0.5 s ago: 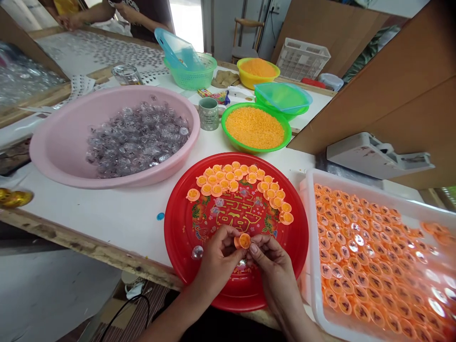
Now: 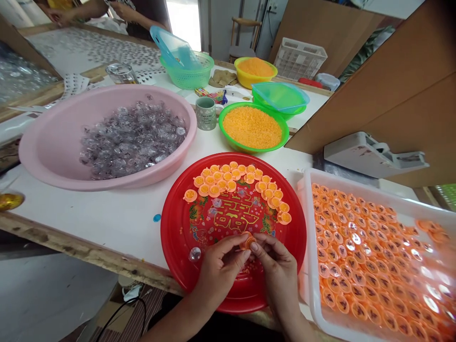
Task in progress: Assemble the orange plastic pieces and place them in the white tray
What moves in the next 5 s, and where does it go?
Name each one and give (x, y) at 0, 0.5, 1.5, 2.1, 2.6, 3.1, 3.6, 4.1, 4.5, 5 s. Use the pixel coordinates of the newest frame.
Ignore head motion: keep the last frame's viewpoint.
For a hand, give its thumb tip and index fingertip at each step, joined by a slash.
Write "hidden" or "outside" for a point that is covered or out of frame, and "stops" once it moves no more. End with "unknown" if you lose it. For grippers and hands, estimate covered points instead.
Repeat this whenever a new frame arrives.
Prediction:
orange plastic piece: (248, 242) (246, 238) (330, 210) hidden hidden hidden hidden hidden hidden hidden
orange plastic piece: (190, 196) (190, 196) hidden (189, 196) (197, 210) (212, 226) (230, 235) (221, 226) (233, 235) (244, 244)
clear plastic cap: (248, 242) (246, 238) (330, 210) hidden hidden hidden hidden hidden hidden hidden
clear plastic cap: (195, 255) (195, 255) (195, 255) (195, 255) (195, 255) (229, 249) (257, 241) (250, 238) (246, 237) (245, 243)
right hand: (252, 245)/(255, 236) (253, 247)/(256, 243) (338, 211)/(331, 212) unknown

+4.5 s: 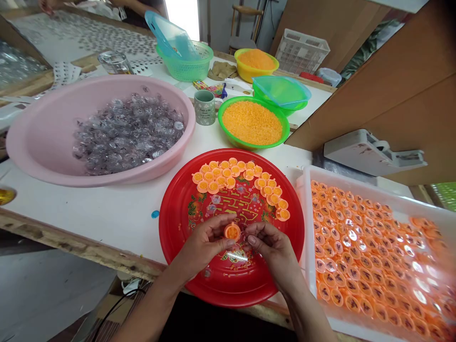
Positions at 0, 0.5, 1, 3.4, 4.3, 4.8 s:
orange plastic piece: (232, 232) (243, 241) (246, 232) hidden hidden hidden
orange plastic piece: (202, 187) (202, 187) (202, 187) (204, 213) (208, 223) (197, 229)
left hand: (236, 241)/(236, 220) (241, 247)/(249, 232) (243, 240)/(247, 230) (207, 216)/(203, 208) (210, 227)/(211, 220) (202, 238)/(204, 221)

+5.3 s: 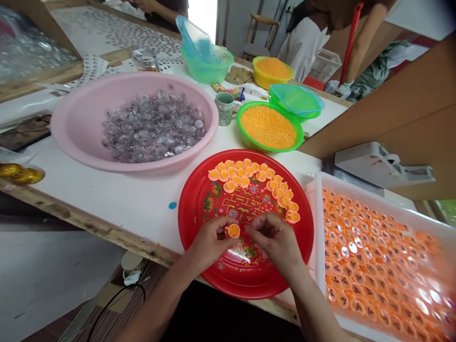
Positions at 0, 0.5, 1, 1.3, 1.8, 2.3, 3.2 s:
orange plastic piece: (234, 231) (231, 227) (237, 230) (244, 233) (251, 235) (258, 242) (261, 238)
clear plastic cap: hidden hidden (258, 241) (265, 240) (271, 238) (263, 240) (261, 238)
left hand: (238, 240)/(240, 225) (238, 232)/(238, 220) (244, 236)/(242, 225) (251, 239)/(250, 227) (258, 241)/(255, 226) (267, 248)/(263, 240) (262, 238)/(263, 233)
right hand: (247, 229)/(252, 232) (274, 244)/(266, 243) (260, 245)/(256, 236) (266, 245)/(263, 232) (273, 239)/(269, 229) (268, 242)/(262, 233) (268, 246)/(266, 241)

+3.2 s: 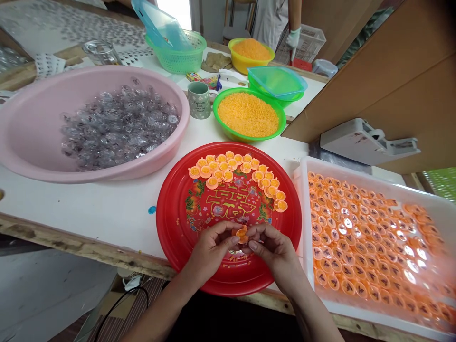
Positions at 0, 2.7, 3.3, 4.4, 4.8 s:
orange plastic piece: (212, 182) (215, 197) (215, 223) (207, 214) (224, 225)
left hand: (243, 235)/(245, 229) (230, 200)/(224, 189) (214, 227)/(217, 212) (206, 219)/(207, 206) (227, 232)/(228, 218)
right hand: (249, 242)/(248, 237) (346, 212)/(337, 209) (248, 226)/(237, 225) (231, 231)/(226, 230) (243, 244)/(244, 244)

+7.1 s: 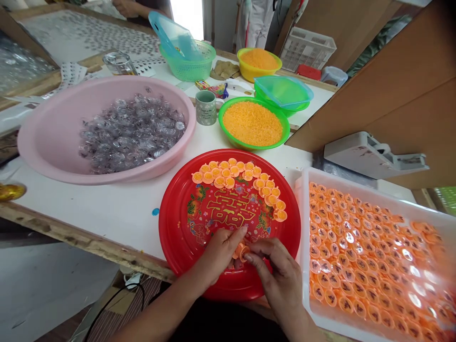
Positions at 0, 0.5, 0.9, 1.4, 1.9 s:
left hand: (248, 225)/(246, 255) (246, 223)/(243, 247) (250, 229)/(248, 258) (253, 234)/(249, 262) (253, 232)/(245, 258)

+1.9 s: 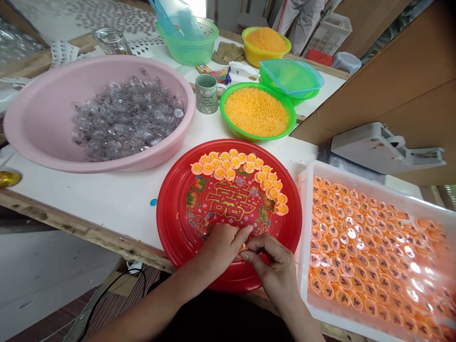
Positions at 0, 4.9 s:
left hand: (252, 226)/(243, 251) (203, 172)/(208, 174)
right hand: (247, 249)/(248, 254) (245, 191)/(239, 194)

